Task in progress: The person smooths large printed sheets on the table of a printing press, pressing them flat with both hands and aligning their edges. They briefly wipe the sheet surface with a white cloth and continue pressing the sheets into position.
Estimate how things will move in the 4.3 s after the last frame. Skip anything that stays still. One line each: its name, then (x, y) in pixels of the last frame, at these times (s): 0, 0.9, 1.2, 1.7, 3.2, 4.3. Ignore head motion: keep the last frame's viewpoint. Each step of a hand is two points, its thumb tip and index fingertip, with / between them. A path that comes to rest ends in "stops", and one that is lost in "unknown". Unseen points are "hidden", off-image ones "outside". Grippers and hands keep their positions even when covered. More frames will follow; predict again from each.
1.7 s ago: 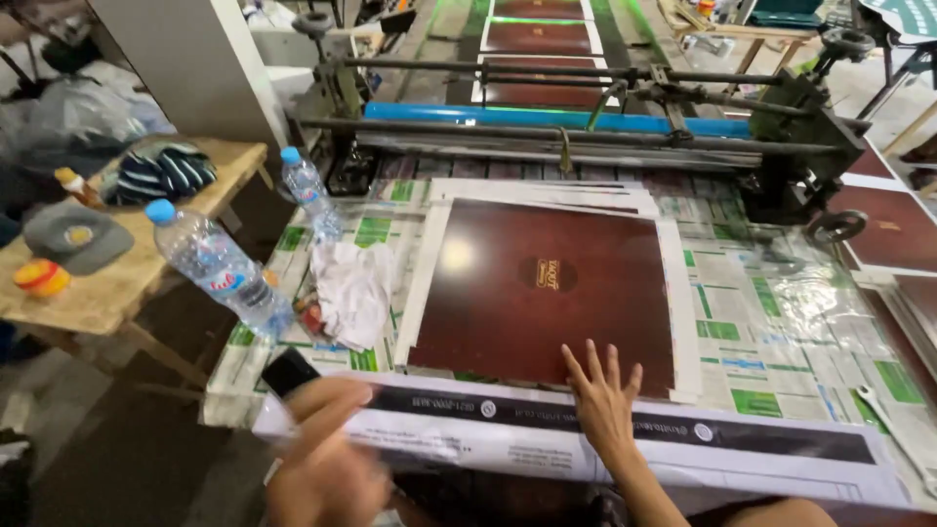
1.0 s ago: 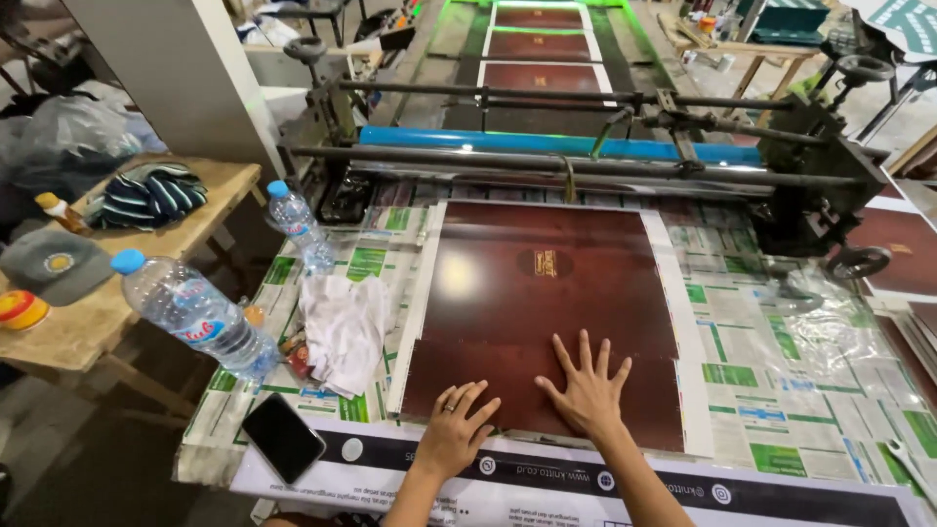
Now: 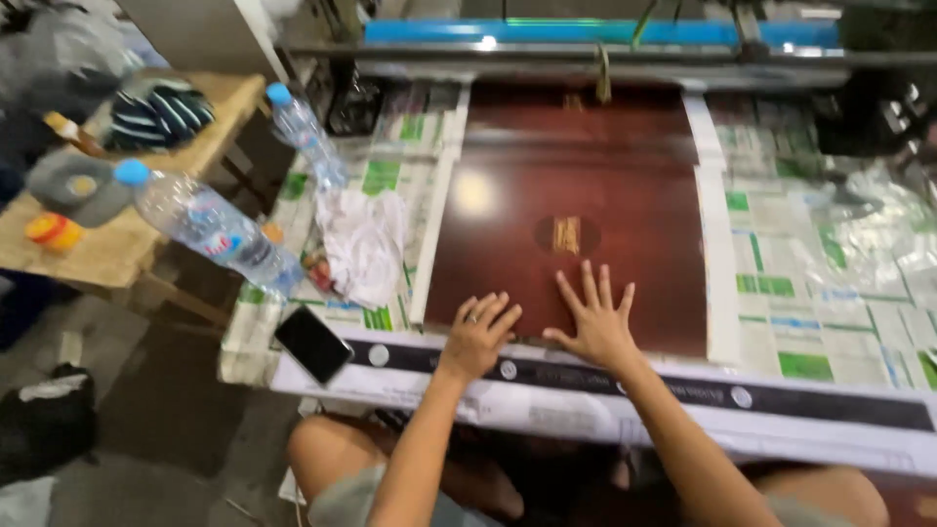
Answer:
maroon printed sheet: (567, 239) (574, 213) (575, 185) (575, 149) (584, 108) hidden
maroon printed sheet: hidden hidden (548, 273) (548, 273) (576, 247) (577, 136)
left hand: (511, 339)/(517, 311) (520, 360)/(529, 326) (520, 355)/(523, 322) (515, 345)/(518, 311) (517, 359)/(526, 335) (511, 343)/(516, 314)
right hand: (546, 330)/(561, 274) (556, 334)/(571, 293) (556, 298)/(574, 256) (562, 260)/(581, 216) (583, 340)/(582, 302) (562, 245)/(585, 203)

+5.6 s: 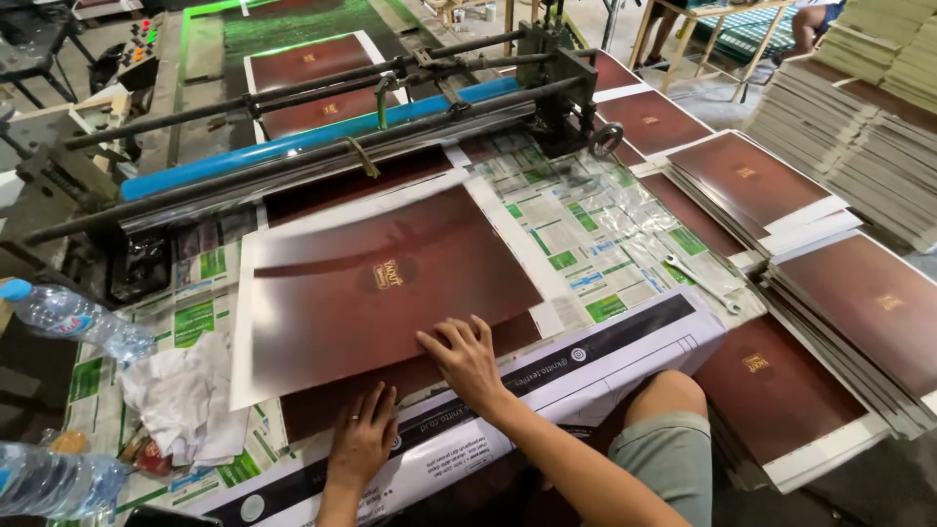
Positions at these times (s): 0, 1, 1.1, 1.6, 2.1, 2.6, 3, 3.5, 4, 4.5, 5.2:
maroon printed sheet: (387, 275) (339, 218) (339, 216) (331, 194) (326, 191) (326, 191) hidden hidden hidden hidden hidden
maroon printed sheet: (410, 381) (410, 381) (410, 381) (410, 381) (410, 381) (381, 285) (366, 251) (350, 215) (345, 201) (335, 181) (335, 181)
maroon printed sheet: hidden hidden hidden hidden hidden hidden (376, 305) (376, 305) (376, 305) (376, 305) (371, 279)
left hand: (397, 419)/(392, 387) (376, 410)/(376, 380) (376, 412)/(375, 381) (376, 411)/(377, 381) (373, 415)/(375, 385) (388, 424)/(385, 397) (386, 417)/(384, 389) (382, 407)/(363, 377) (381, 411)/(361, 380) (379, 409)/(360, 383) (384, 419)/(382, 395)
right hand: (430, 358)/(419, 332) (391, 313)/(391, 269) (390, 309)/(391, 265) (384, 282)/(387, 243) (435, 392)/(415, 355) (430, 388)/(421, 351) (410, 355)/(408, 309) (394, 309)/(394, 267) (383, 290)/(387, 250) (416, 392)/(407, 339) (418, 393)/(414, 345)

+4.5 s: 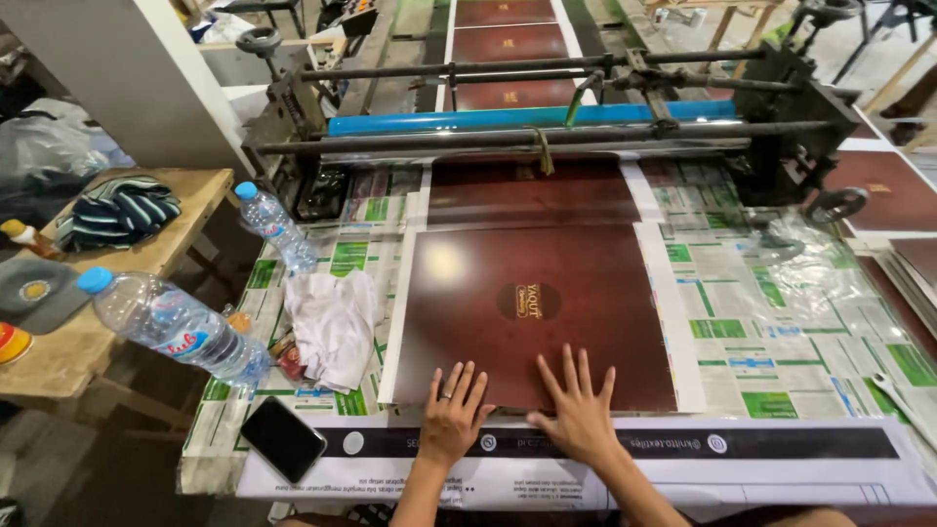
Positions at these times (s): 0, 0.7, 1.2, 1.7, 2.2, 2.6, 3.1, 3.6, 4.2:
maroon printed sheet: (529, 303) (532, 282) (527, 229) (528, 204) (528, 180) (528, 180) (528, 180) hidden hidden
maroon printed sheet: hidden hidden (493, 321) (493, 321) (493, 321) (556, 328) (518, 284) (515, 223) (522, 195)
left hand: (492, 405)/(482, 373) (495, 418)/(500, 394) (497, 409)/(497, 381) (495, 405)/(498, 380) (492, 404)/(495, 379) (498, 418)/(509, 399) (497, 415)/(500, 390) (496, 411)/(501, 387) (498, 410)/(501, 378)
right hand: (531, 402)/(539, 348) (532, 405)/(543, 356) (530, 335)/(542, 290) (531, 298)/(543, 257) (520, 350)/(538, 301) (565, 383)/(553, 354) (530, 388)/(542, 341) (527, 324)/(540, 280) (527, 286)/(540, 247)

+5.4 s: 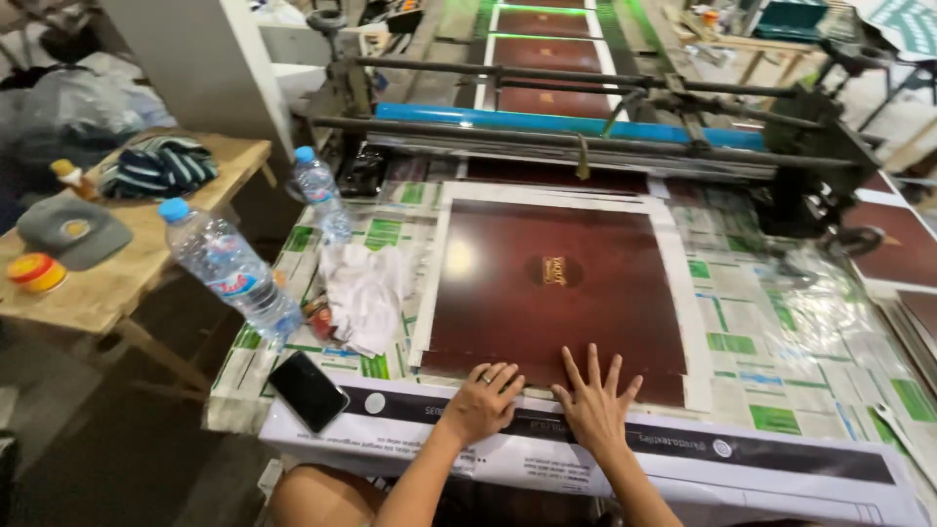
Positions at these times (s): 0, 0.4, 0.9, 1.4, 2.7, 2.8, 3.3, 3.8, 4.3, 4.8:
maroon printed sheet: (553, 274) (556, 230) (558, 200) (561, 184) hidden hidden hidden hidden hidden hidden
maroon printed sheet: hidden (555, 292) (555, 292) (555, 292) (557, 248) (558, 238) (556, 204) (549, 201) (563, 174) (563, 174)
left hand: (511, 397)/(518, 371) (511, 396)/(520, 372) (512, 395)/(521, 371) (509, 395)/(518, 369) (514, 398)/(522, 374) (513, 398)/(522, 374) (516, 405)/(524, 380) (512, 411)/(520, 387) (516, 408)/(527, 380) (518, 409)/(537, 391)
right hand: (552, 384)/(565, 344) (549, 333)/(567, 296) (549, 290)/(567, 257) (544, 320)/(563, 279) (549, 360)/(564, 320) (549, 344)/(565, 305) (553, 299)/(567, 264) (550, 285)/(563, 253) (547, 383)/(563, 325) (583, 361)/(572, 332)

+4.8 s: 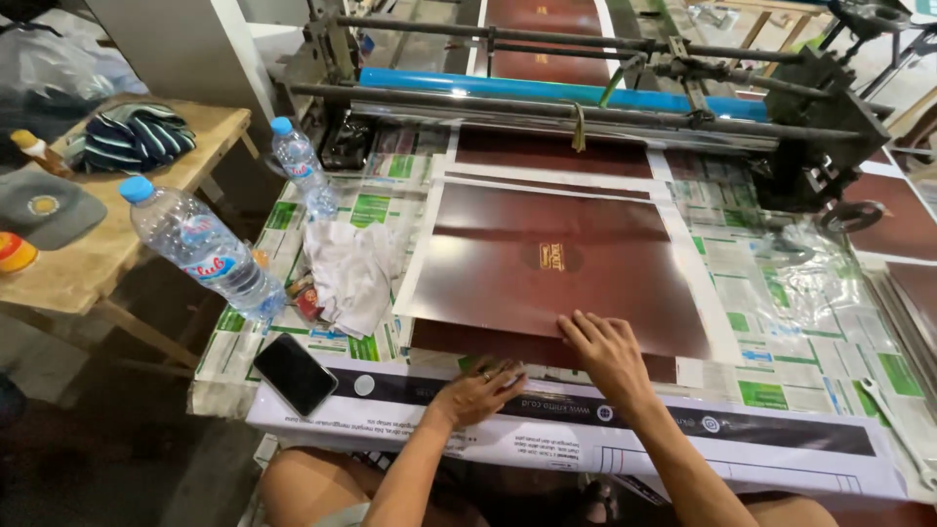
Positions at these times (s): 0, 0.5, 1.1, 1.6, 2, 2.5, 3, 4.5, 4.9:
white cloth: (348, 274) (353, 251) (498, 282) (484, 220) (542, 226) (694, 310) (646, 219) (360, 262) (360, 262)
maroon printed sheet: (550, 258) (556, 257) (556, 257) (556, 257) (556, 257) (556, 257) (556, 257) (551, 282) (555, 245)
left hand: (507, 397)/(526, 379) (384, 284)/(356, 252) (464, 298)/(452, 266) (452, 317)/(435, 281) (452, 317)/(435, 278) (466, 324)/(435, 279) (465, 320)/(436, 276) (495, 407)/(501, 389) (505, 388)/(507, 364)
right hand: (574, 349)/(563, 319) (543, 365)/(547, 336) (492, 299)/(509, 261) (470, 234)/(468, 218) (529, 232)/(532, 209) (650, 274)/(675, 266) (600, 215)/(629, 206) (551, 387)/(550, 342) (565, 339)/(565, 309)

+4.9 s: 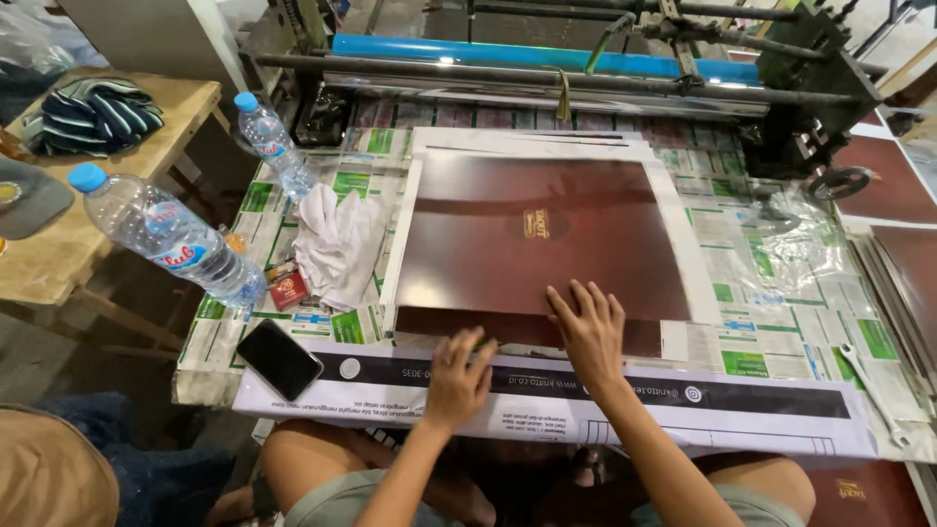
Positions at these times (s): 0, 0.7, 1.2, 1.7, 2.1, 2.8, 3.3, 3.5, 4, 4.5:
maroon printed sheet: (536, 225) (535, 153) (537, 126) (537, 126) (537, 126) hidden hidden hidden hidden hidden
maroon printed sheet: (527, 331) (527, 331) (527, 331) (527, 331) (535, 249) (541, 247) (543, 221) (532, 206) (523, 154) (520, 139)
left hand: (491, 370)/(492, 347) (488, 354)/(487, 329) (485, 350)/(486, 327) (487, 345)/(486, 317) (484, 341)/(478, 310) (483, 383)/(492, 366) (483, 359)/(492, 331) (482, 354)/(492, 326) (483, 352)/(490, 327) (389, 342)/(367, 312)
right hand: (550, 319)/(550, 289) (527, 254)/(543, 217) (527, 249)/(544, 215) (541, 352)/(541, 309) (545, 348)/(543, 306) (571, 342)/(553, 320) (571, 316)/(555, 293) (547, 318)/(541, 287) (533, 266)/(544, 227) (533, 242)/(546, 206)

